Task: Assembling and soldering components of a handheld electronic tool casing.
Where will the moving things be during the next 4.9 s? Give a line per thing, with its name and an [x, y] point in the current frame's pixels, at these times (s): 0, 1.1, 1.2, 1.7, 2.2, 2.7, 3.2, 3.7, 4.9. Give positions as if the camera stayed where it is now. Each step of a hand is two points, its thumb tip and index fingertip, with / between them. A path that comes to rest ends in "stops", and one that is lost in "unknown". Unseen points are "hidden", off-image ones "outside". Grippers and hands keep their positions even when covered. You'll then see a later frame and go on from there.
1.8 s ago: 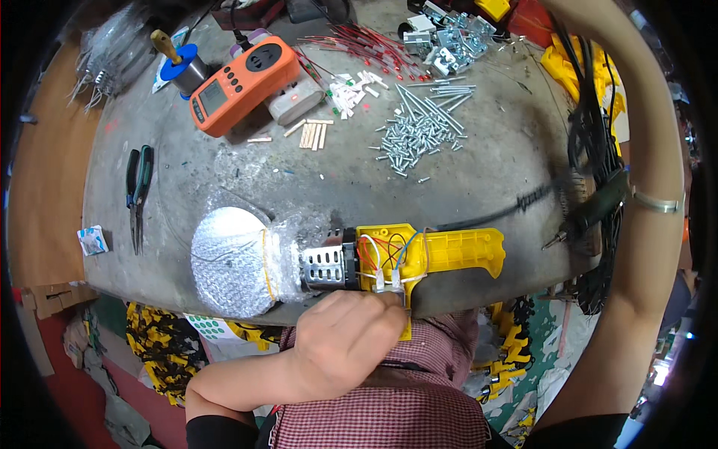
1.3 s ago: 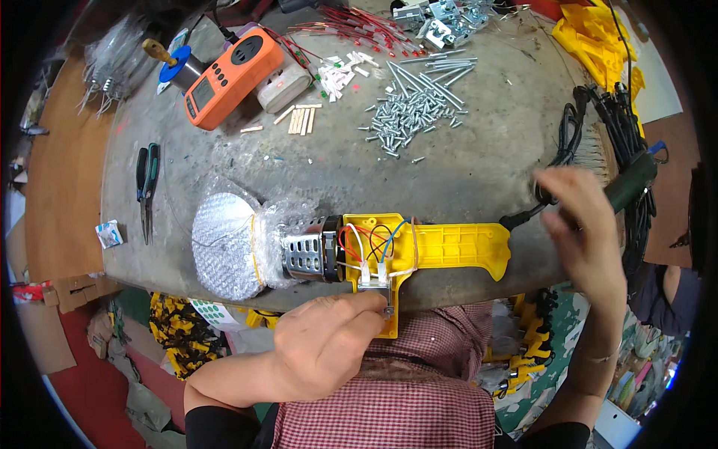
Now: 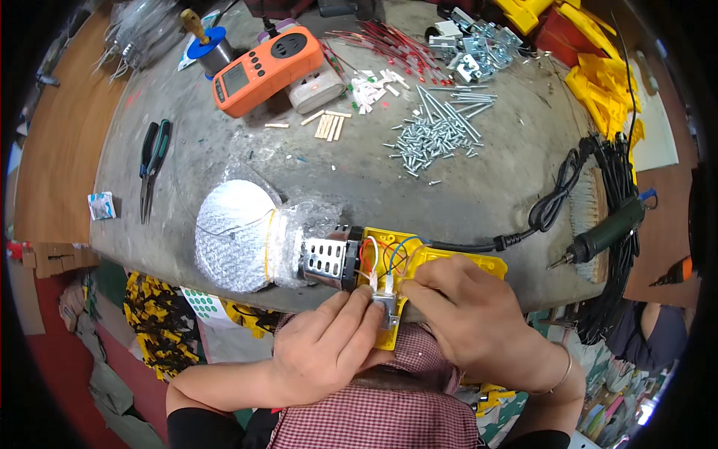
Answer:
black power cord: [552, 200] [552, 200] [552, 200] [552, 200] [564, 225] [567, 212] [555, 230] stops
left hand: [389, 352]/[375, 310] [382, 347]/[378, 316] [382, 349]/[380, 317] [386, 342]/[383, 300] [379, 346]/[382, 295] [387, 337]/[384, 298] [383, 331]/[380, 299] [381, 327]/[383, 293] [384, 324]/[393, 297]
right hand: [423, 318]/[409, 298] [429, 312]/[415, 287] [429, 311]/[415, 285] [528, 272]/[526, 236] [507, 291]/[511, 275] [513, 293]/[517, 257] [431, 273]/[432, 254] [428, 268]/[429, 251] [416, 286]/[408, 270]

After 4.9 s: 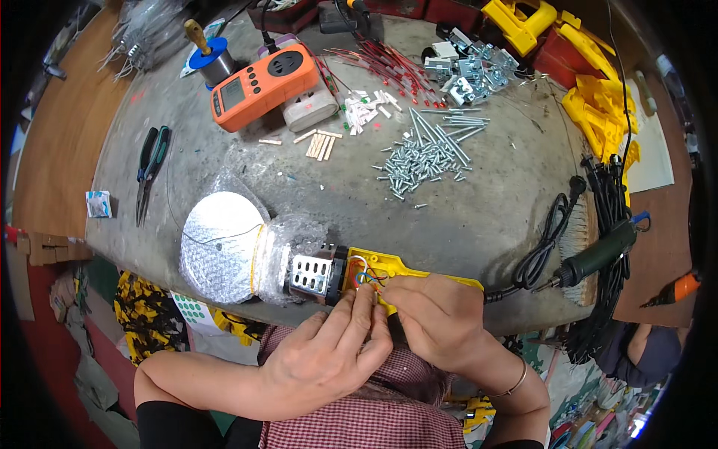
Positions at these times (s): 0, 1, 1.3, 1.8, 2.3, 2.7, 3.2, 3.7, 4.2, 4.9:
heating tool with bubble-wrapped disc and yellow casing: [339, 275] [340, 277] [339, 278] [330, 276] [321, 275] [315, 276] [326, 276] [333, 273] [336, 267] [341, 270]
black power cord: [538, 253] [538, 253] [538, 253] [556, 242] [557, 239] [544, 241] stops
yellow casing cover half: hidden hidden hidden hidden hidden [602, 112] [582, 109] [578, 118] [622, 228] [546, 327]
left hand: [365, 341]/[375, 315] [371, 341]/[373, 323] [362, 354]/[377, 316] [363, 363]/[421, 295] [362, 361]/[416, 297] [358, 347]/[406, 291] [365, 344]/[413, 289] [375, 352]/[424, 292] [373, 345]/[426, 281] [379, 335]/[422, 281]
right hand: [398, 306]/[390, 290] [383, 305]/[369, 259] [380, 304]/[362, 267] [516, 303]/[515, 280] [483, 307]/[483, 288] [506, 259]/[508, 232] [571, 127]/[576, 117] [571, 136]/[580, 126] [602, 256]/[546, 227] [489, 279]/[498, 263]

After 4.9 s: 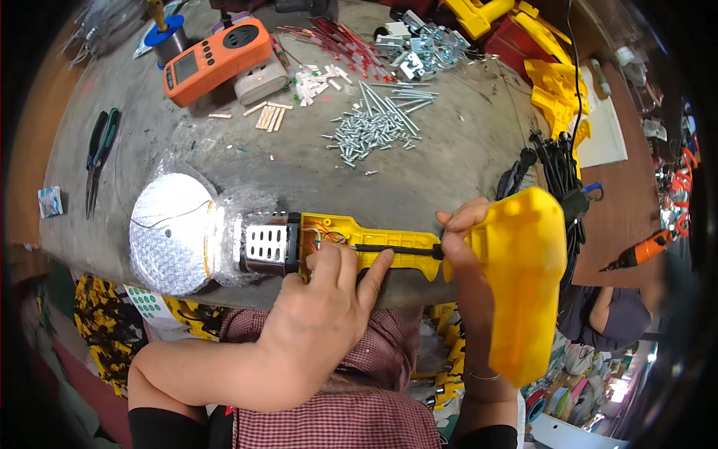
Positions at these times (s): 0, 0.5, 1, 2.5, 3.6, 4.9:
yellow casing cover half: [516, 269] [350, 264] [362, 272] [399, 269] [347, 242] [345, 239]
left hand: [341, 308]/[378, 248] [317, 338]/[315, 292] [324, 337]/[319, 296] [323, 338]/[339, 287] [347, 332]/[357, 296] [333, 320]/[363, 296]
right hand: [446, 238]/[454, 222] [394, 263]/[390, 210] [406, 266]/[399, 219] [369, 259]/[359, 220] [397, 165]/[392, 149] [331, 215]/[333, 223]

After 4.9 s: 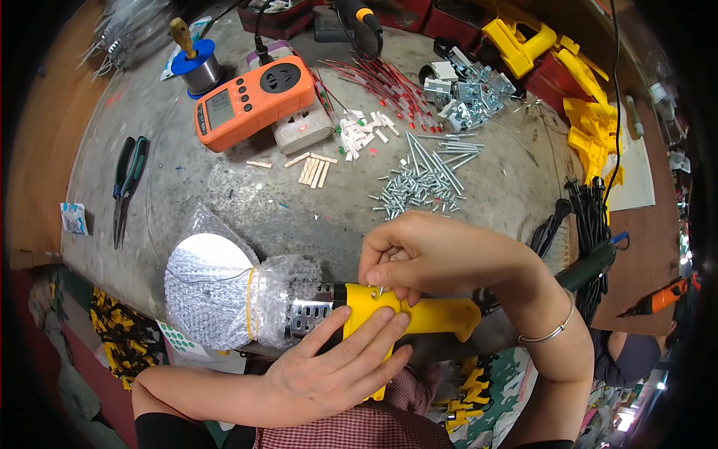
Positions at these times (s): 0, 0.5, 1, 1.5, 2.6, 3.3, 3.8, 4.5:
short silver screw: hidden hidden hidden [436, 223] [388, 388] hidden hidden hidden
long silver screw: hidden hidden hidden hidden hidden hidden [450, 177] [392, 308]
left hand: [367, 371]/[397, 352] [360, 382]/[391, 352] [358, 382]/[391, 349] [363, 378]/[392, 351] [356, 367]/[407, 333] [354, 373]/[406, 338] [389, 360]/[410, 323] [390, 315]/[397, 302]
right hand: [376, 281]/[375, 284] [468, 300]/[468, 295] [468, 334]/[474, 328] [454, 232]/[451, 227] [393, 399]/[397, 387] [353, 399]/[358, 387] [457, 176]/[464, 171] [418, 333]/[429, 330]

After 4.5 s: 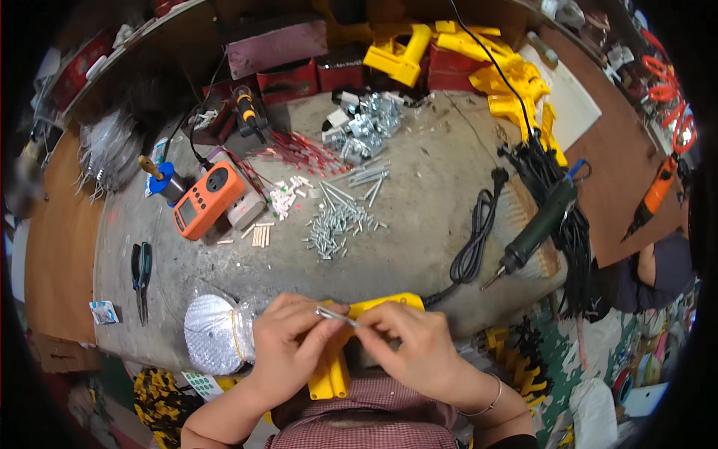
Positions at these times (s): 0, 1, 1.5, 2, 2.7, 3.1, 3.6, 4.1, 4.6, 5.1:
heating tool with bubble-wrapped disc and yellow casing: [297, 329] [304, 323] [301, 329] [295, 327] [307, 337] [302, 333] [314, 338] [313, 327] [319, 330] [310, 302]
yellow casing cover half: [342, 331] [355, 323] [354, 327] [347, 326] [344, 330] [341, 328] [349, 332] [344, 318] [349, 319] [342, 284]
dark green electric screwdriver: [540, 227] [540, 227] [541, 230] [544, 261] [459, 277] [462, 311] [456, 312] [262, 310] [245, 295] [294, 372]
left hand: [336, 322]/[339, 311] [355, 315]/[363, 303] [351, 317]/[358, 295] [385, 335]/[391, 301] [399, 325]/[398, 309] [394, 327]/[395, 307] [398, 337]/[402, 308] [345, 378]/[366, 354] [352, 383]/[361, 347] [357, 342]/[361, 309]
right hand: [364, 331]/[372, 326] [348, 357]/[347, 339] [515, 245]/[558, 217] [584, 240]/[560, 188] [513, 356]/[480, 275] [490, 384]/[501, 296] [490, 324]/[476, 308] [248, 389]/[291, 245] [250, 348]/[262, 279] outside/[281, 346]

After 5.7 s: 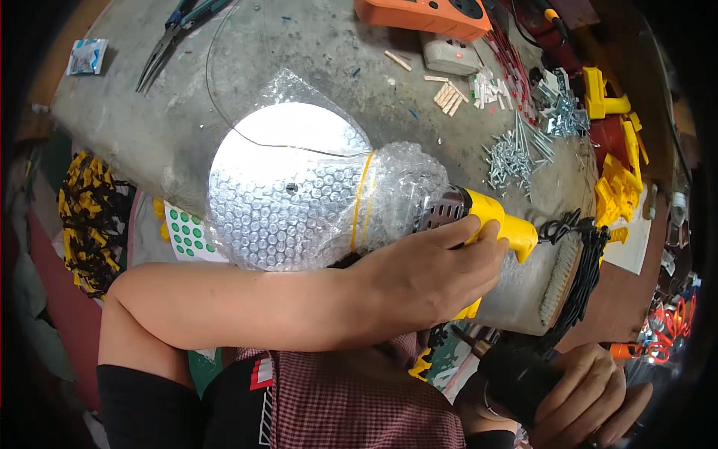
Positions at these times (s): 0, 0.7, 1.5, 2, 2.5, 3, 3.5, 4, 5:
heating tool with bubble-wrapped disc and yellow casing: [432, 213] [435, 205] [427, 214] [411, 235] [440, 249] [423, 248] [428, 253] [426, 255] [418, 255]
yellow casing cover half: [491, 228] [491, 226] [483, 232] [471, 248] [482, 274] [458, 266] [466, 263] [466, 267] [453, 271]
dark green electric screwdriver: [544, 393] [538, 388] [556, 370] [596, 381] [587, 299] [550, 283] [539, 273] [539, 274] [545, 280]
left hand: [456, 282]/[479, 266] [456, 288]/[487, 261] [461, 283]/[470, 276] [438, 333]/[465, 291] [438, 323]/[476, 264] [413, 285]/[445, 213] [419, 290]/[447, 222] [419, 292]/[458, 219] [412, 294]/[449, 230]
right hand: outside/[595, 421] outside/[577, 398] [628, 379]/[570, 401] [623, 392]/[605, 386] [629, 310]/[628, 278] [590, 294]/[586, 268] [583, 276]/[573, 259] [582, 273]/[572, 256] [590, 286]/[581, 266]

